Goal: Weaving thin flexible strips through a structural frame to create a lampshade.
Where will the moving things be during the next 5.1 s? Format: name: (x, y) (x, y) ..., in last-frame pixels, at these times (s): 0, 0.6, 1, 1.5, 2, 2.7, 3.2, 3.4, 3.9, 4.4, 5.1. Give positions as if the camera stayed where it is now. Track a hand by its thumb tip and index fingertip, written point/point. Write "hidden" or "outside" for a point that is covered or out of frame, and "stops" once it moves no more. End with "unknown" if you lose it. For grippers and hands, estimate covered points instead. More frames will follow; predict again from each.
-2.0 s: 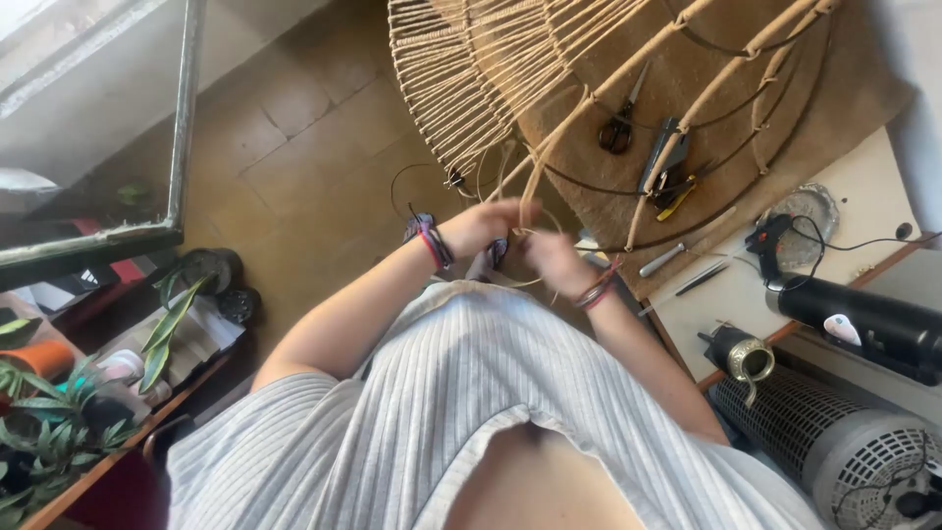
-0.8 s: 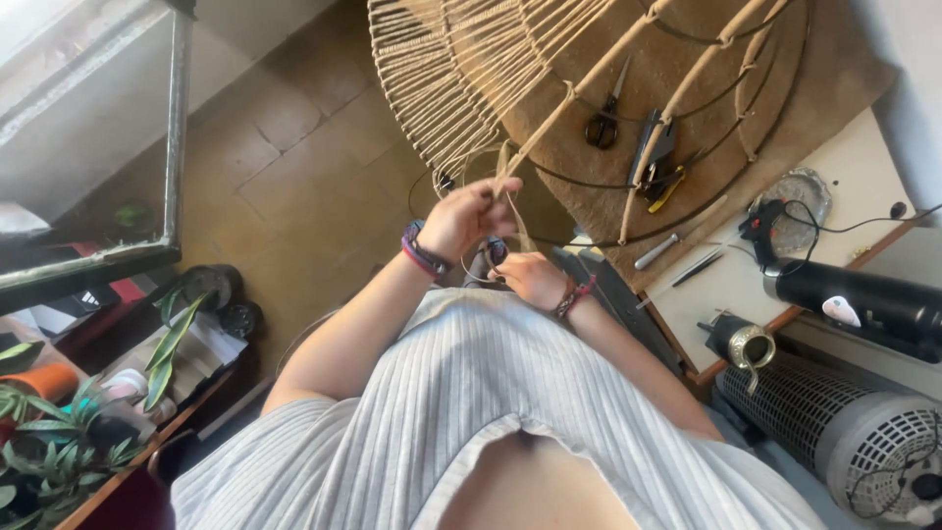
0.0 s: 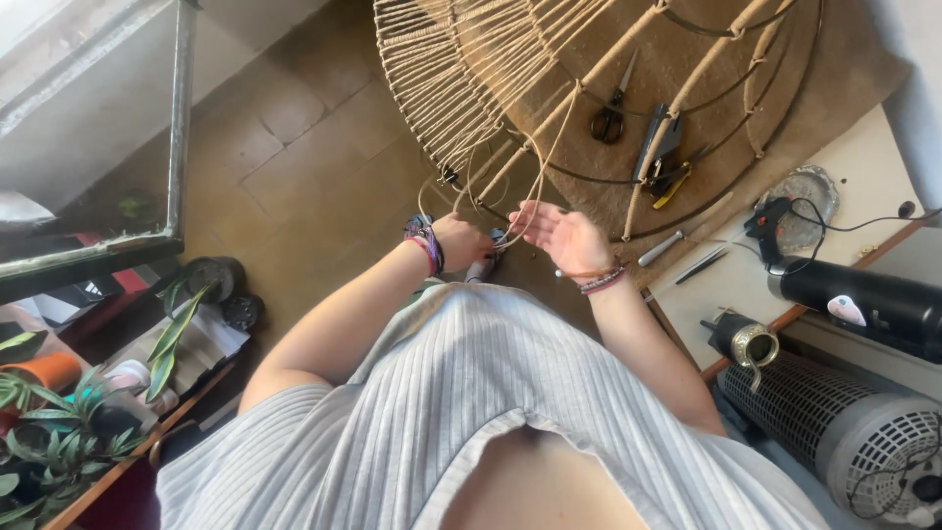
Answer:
thin tan weaving cord: (518, 233) (513, 213) (522, 214) (534, 208) (534, 241) (528, 208) (530, 236) (513, 230) (498, 195) (526, 210) (518, 239)
left hand: (475, 248)/(481, 255) (503, 212)/(528, 182) (507, 206)/(531, 188) (507, 229)/(538, 224) (491, 253)/(494, 254) (505, 225)/(526, 222) (483, 255)/(478, 257) (469, 238)/(482, 229) (491, 181)/(486, 159) (443, 224)/(445, 226) (441, 229)/(455, 221)
right hand: (559, 215)/(521, 202) (505, 261)/(500, 257) (499, 263)/(498, 260) (520, 228)/(519, 234) (563, 200)/(537, 194) (521, 222)/(505, 219) (573, 199)/(537, 182) (545, 217)/(534, 216) (515, 214)/(508, 201) (624, 129)/(602, 147) (578, 168)/(566, 182)

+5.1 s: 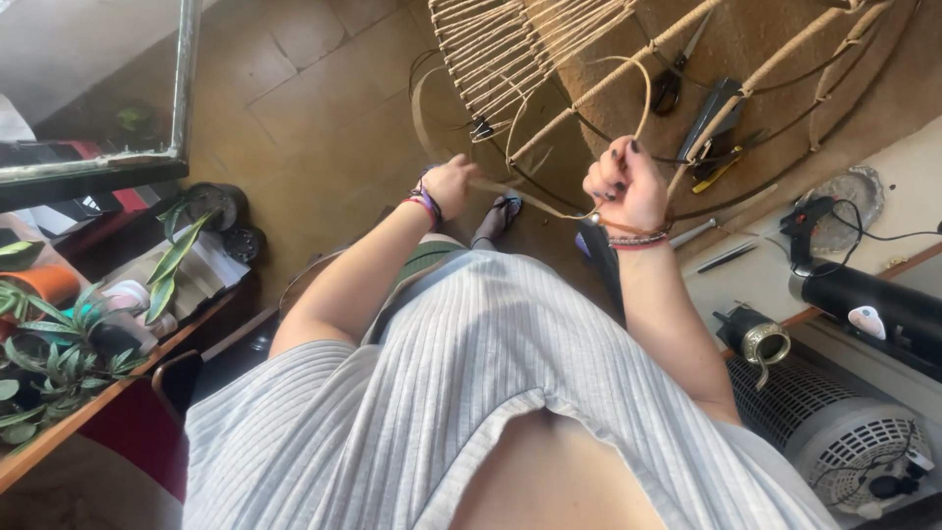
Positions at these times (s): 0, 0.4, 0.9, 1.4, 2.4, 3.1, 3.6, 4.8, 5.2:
thin tan weaving cord: (548, 209) (535, 154) (523, 166) (529, 140) (513, 150) (493, 132) (479, 143) (507, 121) (533, 151)
left hand: (464, 187)/(479, 180) (542, 161)/(544, 186) (399, 179)/(401, 188) (393, 153)/(399, 151) (419, 157)/(419, 152) (348, 96)/(354, 103) (328, 122)/(345, 125) (386, 135)/(383, 125) (415, 157)/(407, 159)
right hand: (631, 142)/(616, 156) (562, 190)/(542, 169) (677, 125)/(659, 142) (684, 136)/(679, 146) (609, 151)/(600, 163) (651, 142)/(635, 162) (651, 155)/(634, 176) (650, 156)/(638, 164) (678, 155)/(674, 154)

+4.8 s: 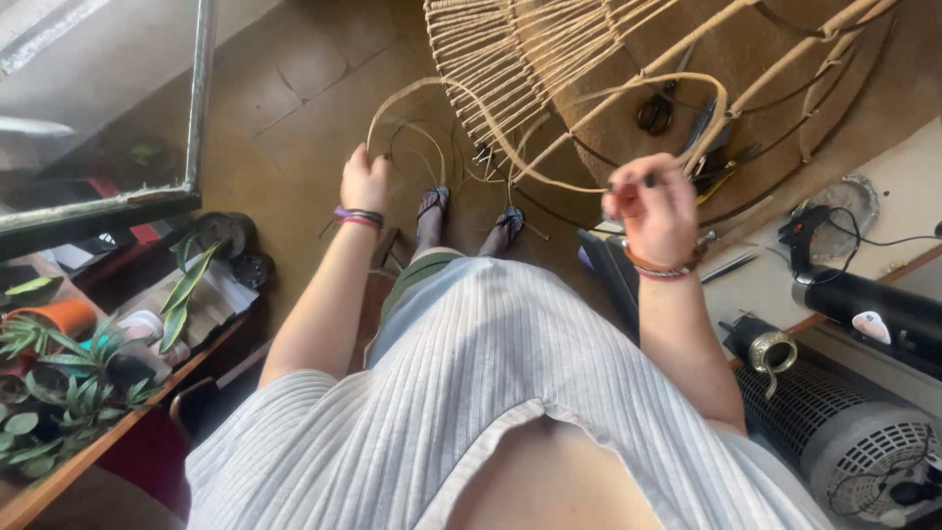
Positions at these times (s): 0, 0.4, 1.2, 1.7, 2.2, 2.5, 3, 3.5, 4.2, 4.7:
thin tan weaving cord: (503, 144) (530, 172) (532, 191) (540, 226) (497, 198) (522, 160) (520, 159) (511, 152) (474, 197) (474, 188)
left hand: (388, 160)/(385, 151) (416, 180)/(409, 181) (509, 212)/(510, 210) (503, 207)/(534, 187) (405, 211)/(411, 197) (506, 176)/(528, 177) (488, 177)/(512, 181) (490, 161)/(503, 172) (406, 170)/(408, 177) (422, 167)/(428, 172)
right hand: (642, 175)/(631, 182) (669, 173)/(664, 172) (561, 205)/(552, 194) (586, 187)/(576, 180) (591, 168)/(567, 176) (514, 183)/(494, 169) (492, 216)/(472, 210) (491, 205)/(472, 191) (560, 169)/(549, 153) (569, 160)/(549, 137)

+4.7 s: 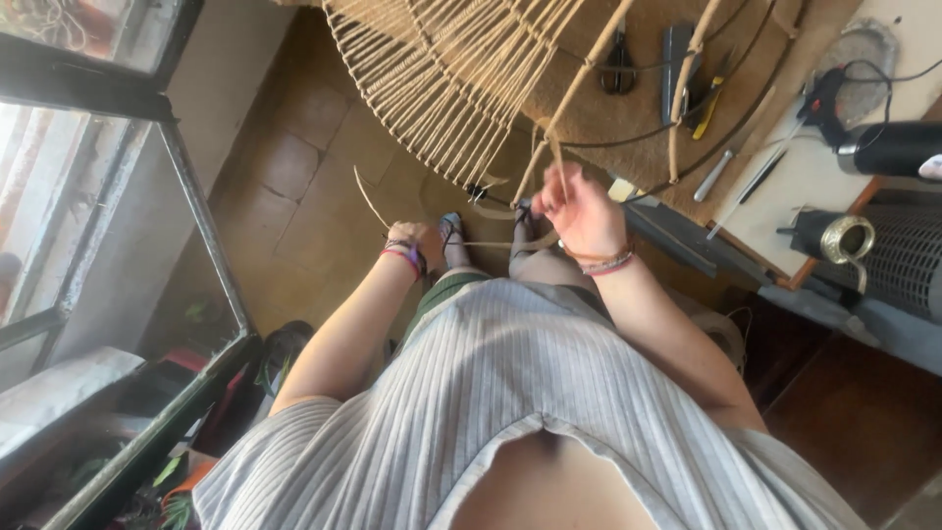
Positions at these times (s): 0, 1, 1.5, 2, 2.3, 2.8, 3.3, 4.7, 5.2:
thin tan weaving cord: (493, 244) (505, 205) (512, 211) (459, 220) (516, 242) (493, 184) (435, 203) (524, 113) (507, 159)
left hand: (437, 243)/(444, 243) (510, 217)/(502, 194) (512, 272)/(517, 269) (483, 213)/(516, 188) (496, 250)/(490, 250) (483, 201)/(501, 206) (468, 203)/(492, 198) (518, 134)/(519, 136) (546, 112)/(539, 117)
right hand: (568, 188)/(539, 175) (543, 212)/(537, 205) (536, 196)/(516, 199) (519, 262)/(506, 258) (557, 198)/(516, 186) (518, 251)/(501, 255) (511, 265)/(498, 269) (567, 94)/(554, 102) (522, 227)/(516, 221)

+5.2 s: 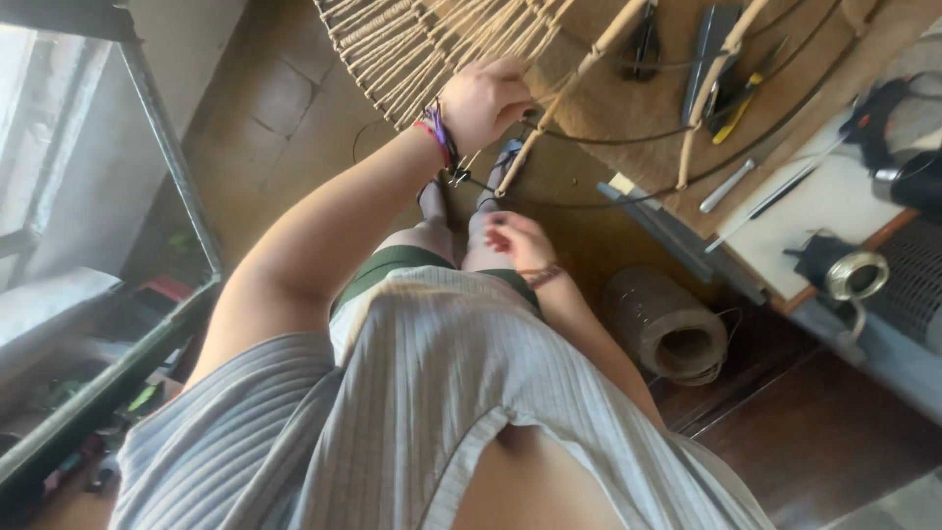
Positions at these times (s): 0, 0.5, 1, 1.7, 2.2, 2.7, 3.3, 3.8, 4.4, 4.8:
thin tan weaving cord: (478, 150) (508, 120) (542, 76) (566, 74) (465, 152) (452, 221) (466, 232) (469, 242) (453, 203) (456, 198)
small black binder clip: (459, 175) (443, 174) (679, 186) (760, 101) stops
left hand: (529, 100)/(521, 105) (520, 82)/(515, 107) (518, 67)/(519, 68) (538, 62)/(535, 63) (469, 192)/(464, 206) (426, 210)/(426, 201) (440, 210)/(431, 179) (421, 194)/(421, 187) (439, 197)/(434, 193) (441, 200)/(431, 188)
right hand: (497, 216)/(493, 207) (431, 175)/(430, 181) (659, 181)/(654, 185) (629, 141)/(620, 110) (557, 130)/(555, 117) (488, 154)/(471, 133) (488, 193)/(472, 171) (512, 173)/(495, 178) (467, 207)/(459, 213) (479, 190)/(472, 171)

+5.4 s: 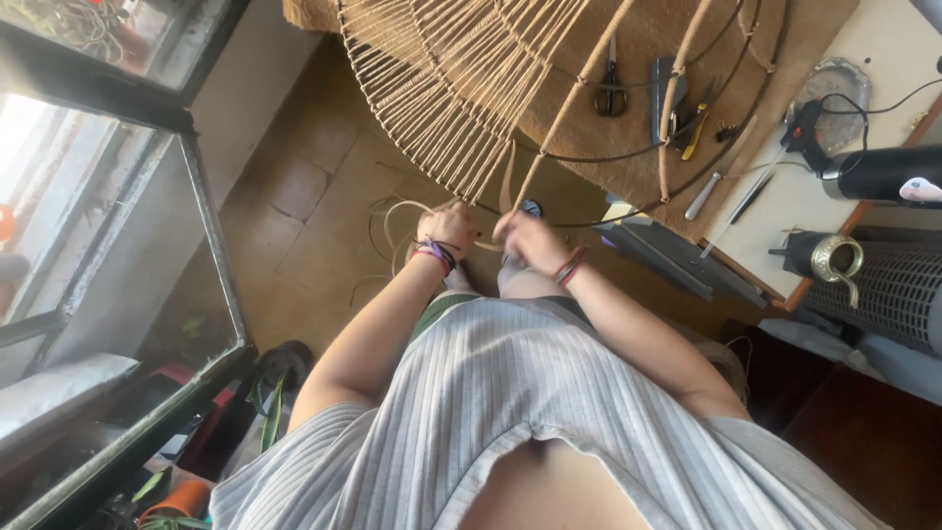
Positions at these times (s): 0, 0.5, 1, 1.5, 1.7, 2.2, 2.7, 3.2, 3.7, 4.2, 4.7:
thin tan weaving cord: (489, 246) (490, 230) (490, 240) (505, 223) (489, 241) (493, 235) (490, 240) (477, 245) (484, 246) (483, 214) (499, 232)
left hand: (477, 229)/(467, 220) (479, 227)/(474, 232) (475, 217)/(470, 230) (486, 222)/(487, 222) (470, 236)/(461, 210) (470, 227)/(460, 218) (473, 227)/(471, 222) (471, 223)/(470, 223) (478, 226)/(476, 227) (464, 231)/(463, 205) (480, 228)/(487, 194)
right hand: (512, 232)/(499, 233) (503, 244)/(492, 245) (494, 258)/(491, 261) (491, 270)/(496, 275) (518, 200)/(502, 197) (519, 205)/(509, 206) (520, 207)/(508, 212) (502, 249)/(498, 248) (505, 244)/(497, 245) (511, 236)/(503, 244) (577, 178)/(558, 172)

